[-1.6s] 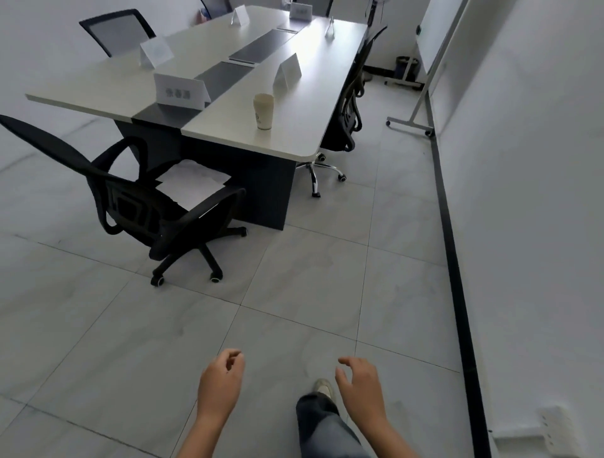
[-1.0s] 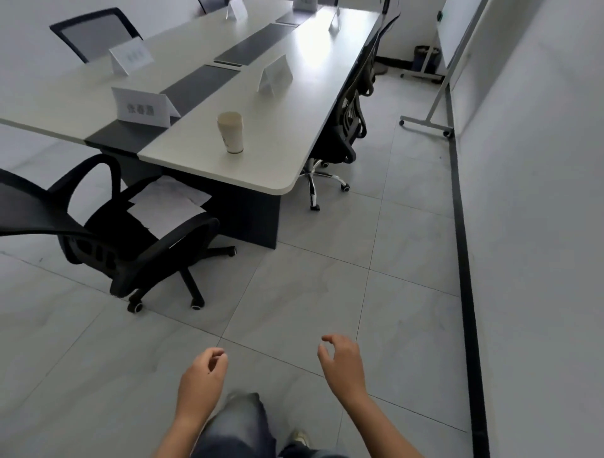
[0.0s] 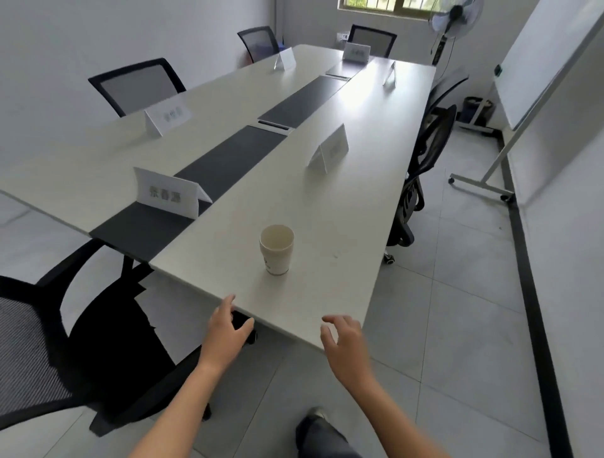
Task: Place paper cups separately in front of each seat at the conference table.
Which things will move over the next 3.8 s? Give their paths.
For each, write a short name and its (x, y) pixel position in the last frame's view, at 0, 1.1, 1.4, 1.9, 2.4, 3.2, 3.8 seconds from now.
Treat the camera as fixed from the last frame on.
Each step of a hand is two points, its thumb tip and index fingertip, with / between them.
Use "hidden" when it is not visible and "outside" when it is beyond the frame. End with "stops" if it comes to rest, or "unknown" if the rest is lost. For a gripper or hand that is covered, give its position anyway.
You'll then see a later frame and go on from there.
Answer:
stack of white paper cups: (277, 249) (249, 203) (208, 211) (160, 240) (135, 253) (187, 255) (328, 279)
white paper cup: hidden hidden hidden hidden (198, 197) (223, 220) (223, 220)
left hand: (252, 318)/(237, 293) (260, 222)/(244, 181) (219, 229)/(203, 188) (175, 251)/(155, 215) (150, 260)/(117, 231) (197, 264)/(171, 233) (335, 297)/(327, 258)
right hand: (324, 322)/(320, 313) (261, 201)/(264, 204) (219, 209)/(222, 214) (169, 231)/(164, 232) (205, 190)/(207, 196) (209, 236)/(208, 231) (342, 286)/(337, 283)

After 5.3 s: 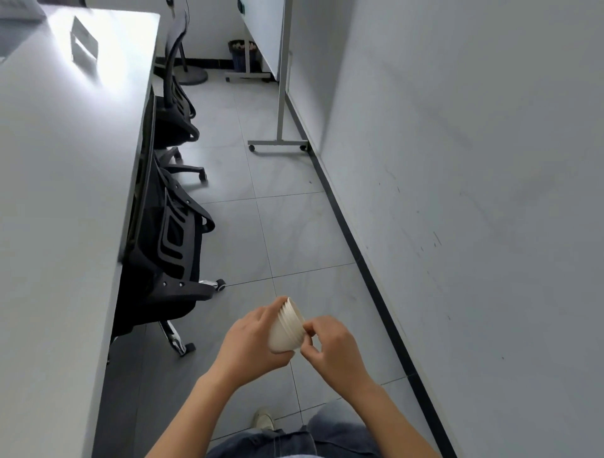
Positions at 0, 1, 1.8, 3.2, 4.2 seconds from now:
stack of white paper cups: (286, 327) (271, 188) (90, 149) outside (191, 84)
white paper cup: hidden hidden hidden (22, 196) (73, 95)
left hand: (294, 344)/(286, 291) (283, 201)/(255, 179) (118, 164)/(57, 142) (28, 243)/outside (204, 96)/(175, 73)
right hand: (302, 336)/(301, 337) (287, 187)/(290, 187) (108, 136)/(107, 143) (38, 197)/(27, 197) (204, 78)/(204, 90)

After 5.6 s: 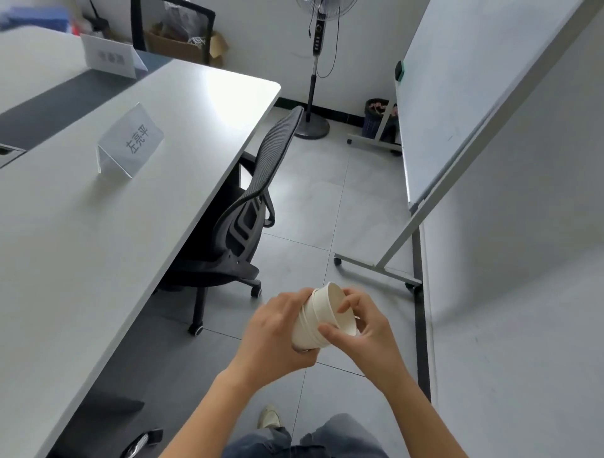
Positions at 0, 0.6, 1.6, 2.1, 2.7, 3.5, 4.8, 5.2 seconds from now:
stack of white paper cups: (311, 321) (240, 190) (166, 141) (164, 154) (267, 69) (344, 60) (302, 27) (288, 17)
white paper cup: (334, 312) (318, 159) (238, 96) (207, 121) stops
left hand: (319, 344)/(314, 291) (260, 205)/(223, 172) (187, 134)/(138, 137) (186, 146)/(136, 157) (280, 78)/(256, 57) (346, 72)/(339, 53) (308, 30)/(293, 28) (293, 25)/(284, 22)
right hand: (321, 331)/(336, 310) (329, 160)/(335, 150) (239, 99)/(235, 79) (207, 124)/(201, 108) (265, 70)/(253, 51) (341, 62)/(345, 40) (301, 27)/(298, 15) (290, 10)/(283, 9)

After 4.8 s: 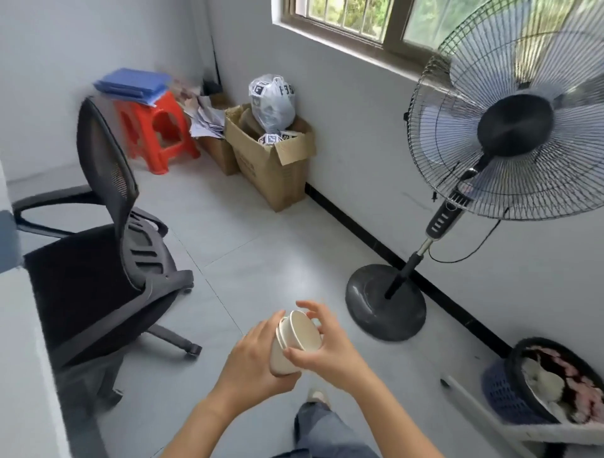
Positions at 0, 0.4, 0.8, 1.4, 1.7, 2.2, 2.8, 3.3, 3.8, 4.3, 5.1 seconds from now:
stack of white paper cups: (293, 343) (305, 251) (267, 161) (183, 127) (145, 102) (54, 59) (2, 110) (7, 126) outside outside outside
white paper cup: hidden hidden hidden (195, 99) (169, 83) (120, 72) (10, 109) outside outside outside hidden
left hand: (301, 372)/(288, 305) (312, 273)/(302, 245) (273, 181)/(268, 156) (198, 132)/(179, 113) (163, 103)/(134, 97) (76, 65)/(29, 46) (11, 107)/outside (11, 126)/outside outside outside outside
right hand: (280, 349)/(294, 303) (305, 250)/(301, 226) (266, 161)/(265, 142) (192, 99)/(193, 84) (167, 77)/(169, 70) (118, 72)/(112, 59) (14, 112)/outside outside outside outside outside

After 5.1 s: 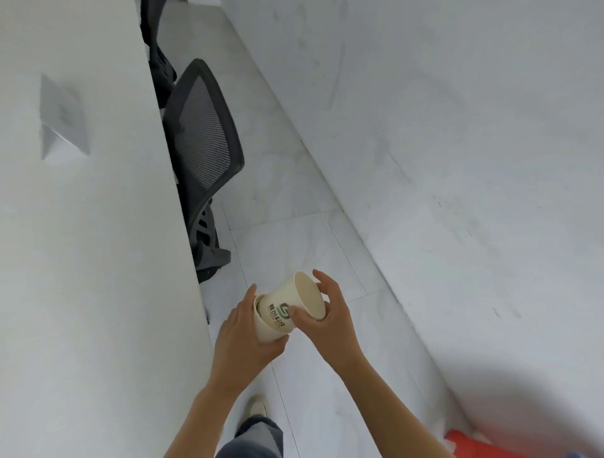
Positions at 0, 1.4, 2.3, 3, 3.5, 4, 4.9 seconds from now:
stack of white paper cups: (267, 324) (185, 80) (95, 100) outside outside outside outside
white paper cup: (292, 302) (291, 57) (123, 50) (135, 12) hidden hidden hidden
left hand: (292, 338)/(257, 286) (201, 73)/(155, 62) (112, 100)/(71, 91) outside outside (115, 9)/(100, 10) (109, 1)/(87, 6)
right hand: (284, 310)/(311, 272) (280, 78)/(286, 53) (119, 77)/(99, 53) outside outside outside outside

